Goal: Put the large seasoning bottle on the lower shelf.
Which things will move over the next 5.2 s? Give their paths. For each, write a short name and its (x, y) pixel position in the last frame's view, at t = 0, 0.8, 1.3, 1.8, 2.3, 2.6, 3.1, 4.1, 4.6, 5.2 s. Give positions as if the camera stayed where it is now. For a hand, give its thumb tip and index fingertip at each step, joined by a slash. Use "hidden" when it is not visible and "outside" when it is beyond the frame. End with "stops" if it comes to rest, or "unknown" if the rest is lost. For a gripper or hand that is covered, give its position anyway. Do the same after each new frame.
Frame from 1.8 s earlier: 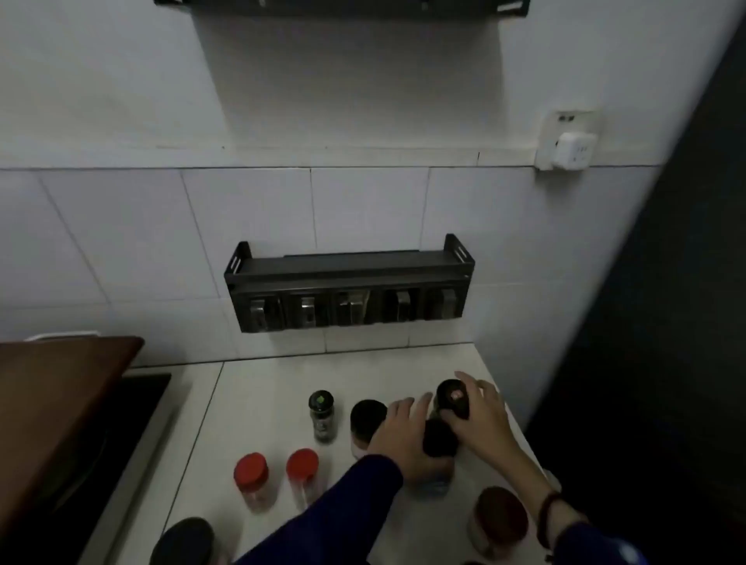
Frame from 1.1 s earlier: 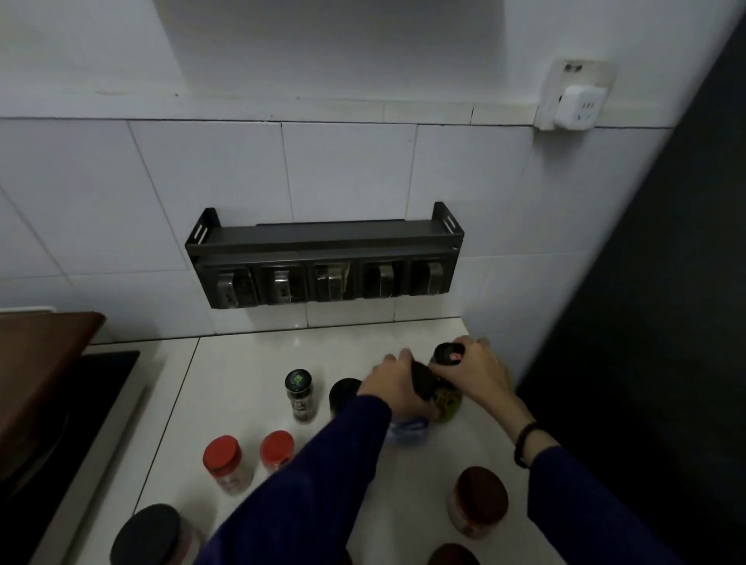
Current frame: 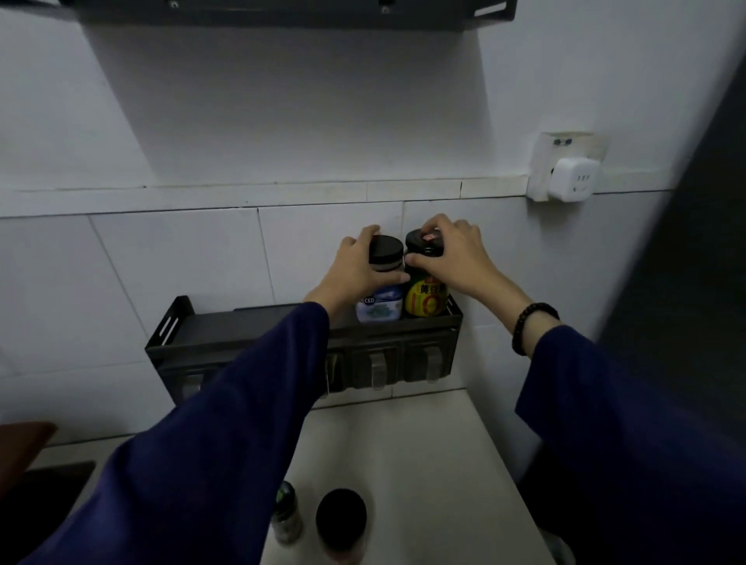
black-lidded jar with red-white label: (342, 525) (342, 525) (342, 525) (342, 540) (341, 460) (333, 307) (316, 283) (329, 286) stops
slim pepper shaker with black-green cap: (286, 514) (286, 514) (286, 514) (286, 512) (304, 515) (297, 415) (267, 271) (293, 284) stops
left hand: (409, 280)/(376, 228) (395, 308)/(394, 304) (344, 378)/(352, 350) (291, 519)/(285, 455) (304, 523)/(310, 468) (310, 416)/(301, 372) (281, 272)/(263, 229) (302, 284)/(285, 240) (286, 316)/(295, 310) (294, 315)/(299, 306)
right hand: (406, 257)/(424, 230) (422, 305)/(413, 304) (371, 395)/(369, 366) (329, 550)/(339, 493) (348, 440)/(366, 408) (325, 314)/(357, 259) (302, 292)/(308, 252) (327, 316)/(325, 308) stops

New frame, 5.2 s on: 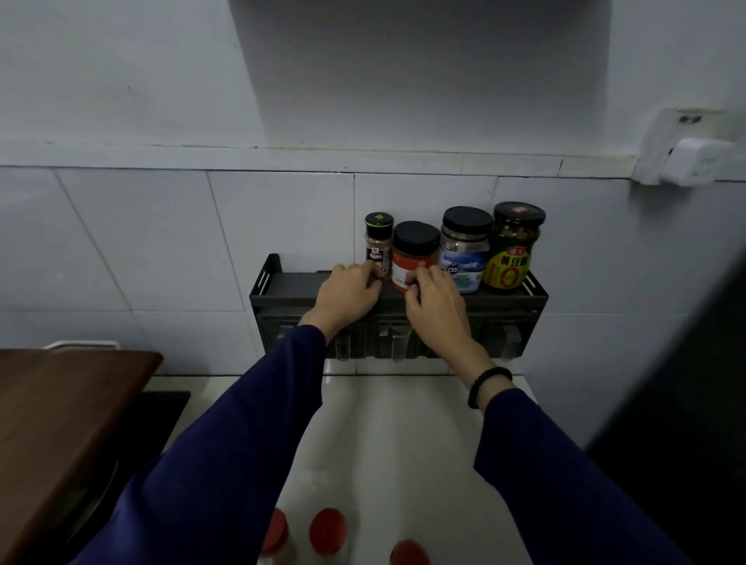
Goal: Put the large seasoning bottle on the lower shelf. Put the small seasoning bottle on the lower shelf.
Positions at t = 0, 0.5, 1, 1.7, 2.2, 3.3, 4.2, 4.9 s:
red seasoning shaker: (328, 537) (328, 537) (346, 504) (322, 242) (319, 249) stops
red seasoning shaker: (409, 554) (409, 554) (384, 519) (350, 243) (345, 250) stops
red-capped garlic shaker: (274, 537) (274, 537) (274, 537) (274, 537) (274, 537) (274, 537) (298, 274) (283, 245)
left hand: (377, 280)/(379, 273) (368, 506)/(376, 436) (347, 531)/(351, 475) (334, 249)/(315, 205) (333, 253)/(308, 206) (303, 285)/(287, 263) (315, 286)/(279, 238) (313, 275)/(261, 242)
right hand: (412, 284)/(411, 281) outside/(377, 513) (371, 549)/(380, 493) (340, 248)/(346, 200) (342, 251)/(349, 205) (256, 487)/(258, 436) (297, 264)/(291, 229) (271, 234)/(283, 208)

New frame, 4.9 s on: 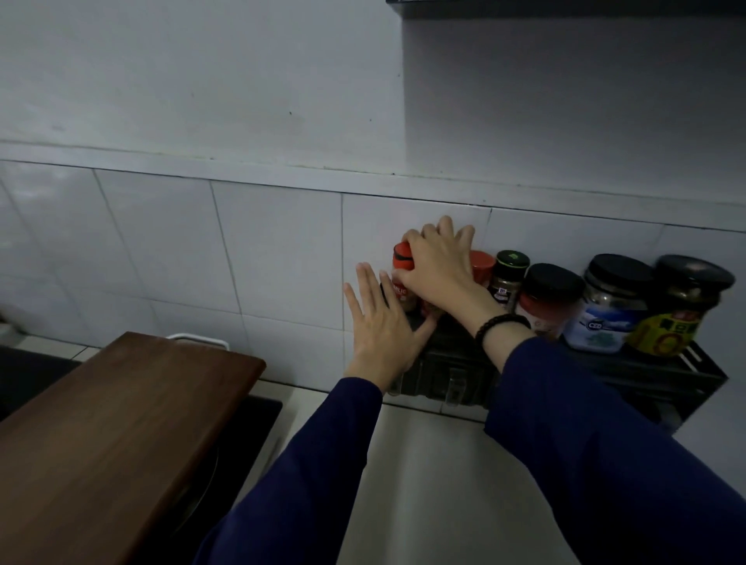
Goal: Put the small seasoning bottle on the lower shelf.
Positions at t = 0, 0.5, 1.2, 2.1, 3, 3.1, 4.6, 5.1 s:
left hand: (439, 312)/(380, 268) (434, 313)/(387, 273) (433, 313)/(389, 276) (434, 313)/(384, 275) (434, 314)/(385, 274) (433, 314)/(385, 273) (479, 308)/(445, 253) (631, 361)/(631, 321)
right hand: (394, 262)/(407, 237) (449, 251)/(458, 224) (442, 306)/(446, 252) (478, 288)/(489, 248) (469, 298)/(484, 239) (488, 290)/(508, 236) (610, 324)/(689, 301) (617, 339)/(691, 302)

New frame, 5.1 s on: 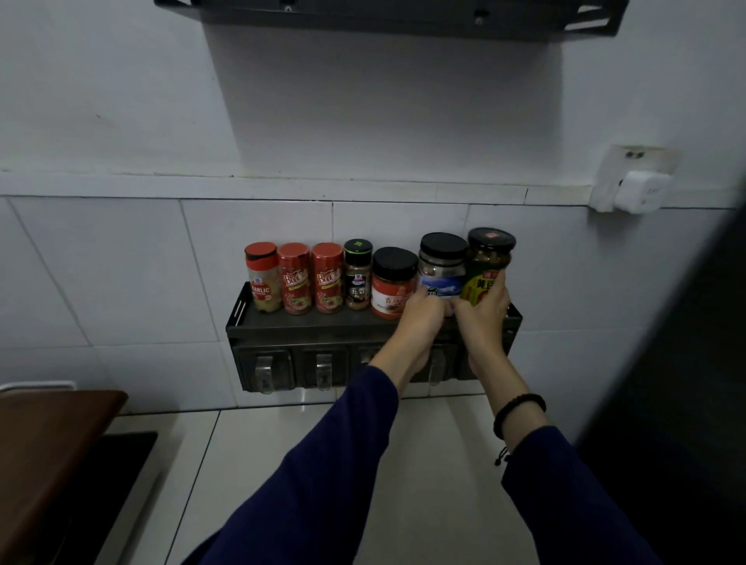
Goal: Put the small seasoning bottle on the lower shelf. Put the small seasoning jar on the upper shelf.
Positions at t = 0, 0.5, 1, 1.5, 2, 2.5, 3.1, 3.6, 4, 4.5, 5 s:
small red jar with maroon lid: hidden hidden hidden hidden hidden outside outside outside (558, 506) outside outside
left hand: (449, 317)/(451, 285) (306, 301)/(295, 273) (306, 300)/(301, 278) (272, 305)/(258, 283) (275, 306)/(271, 284) (421, 388)/(390, 321) outside/(483, 512) outside outside/(494, 526) outside outside
right hand: (448, 302)/(494, 263) (434, 304)/(494, 277) (433, 305)/(495, 276) (433, 306)/(494, 275) (433, 307)/(494, 276) (441, 380)/(451, 339) outside/(520, 545) outside (560, 482)/(565, 482) outside outside

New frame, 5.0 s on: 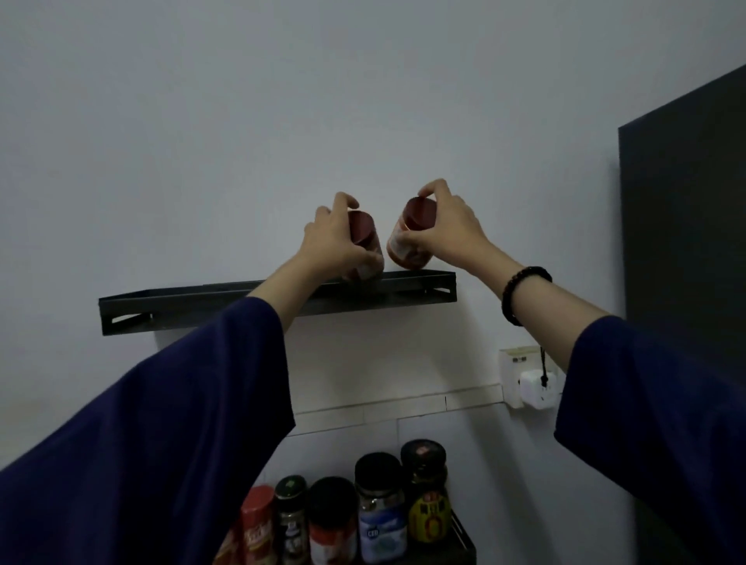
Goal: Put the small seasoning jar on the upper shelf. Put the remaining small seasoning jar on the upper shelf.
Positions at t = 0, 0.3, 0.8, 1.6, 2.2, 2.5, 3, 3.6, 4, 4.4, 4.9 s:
small red jar with maroon lid: (414, 233) (417, 254) (418, 276) (421, 278) (421, 277) (421, 277) (421, 278) (422, 278) (422, 277) (409, 282) (409, 282)
small red jar with maroon lid: (362, 247) (363, 275) (362, 279) (375, 279) stops
left hand: (385, 261)/(357, 209) (389, 261)/(354, 230) (377, 250)/(363, 248) (386, 252)/(361, 246) (385, 246)/(358, 245) (387, 245)/(360, 246) (386, 246)/(363, 250) (378, 246)/(369, 252) (379, 245)/(369, 252) (359, 334)/(346, 288) outside
right hand: (395, 234)/(418, 195) (392, 243)/(406, 223) (396, 248)/(403, 245) (398, 251)/(412, 253) (397, 251)/(412, 252) (406, 254)/(411, 249) (398, 254)/(409, 252) (405, 255)/(412, 251) (397, 247)/(410, 249) (382, 294)/(383, 269) outside

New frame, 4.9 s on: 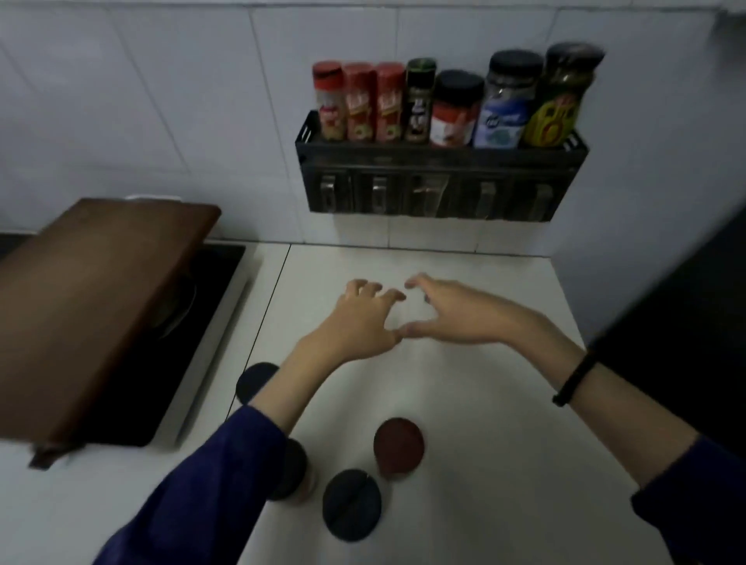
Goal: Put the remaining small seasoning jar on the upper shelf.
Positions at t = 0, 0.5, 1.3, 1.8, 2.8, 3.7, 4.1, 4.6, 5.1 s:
small red jar with maroon lid: (399, 448) (386, 431) (469, 127) hidden outside outside outside outside outside
red chili jar with black lid: (352, 504) (352, 504) (373, 165) outside outside outside outside outside outside
left hand: (403, 328)/(399, 290) (380, 440)/(370, 408) (391, 190)/(386, 126) unknown
right hand: (396, 334)/(401, 281) (378, 452)/(382, 407) (452, 114)/(490, 84) unknown

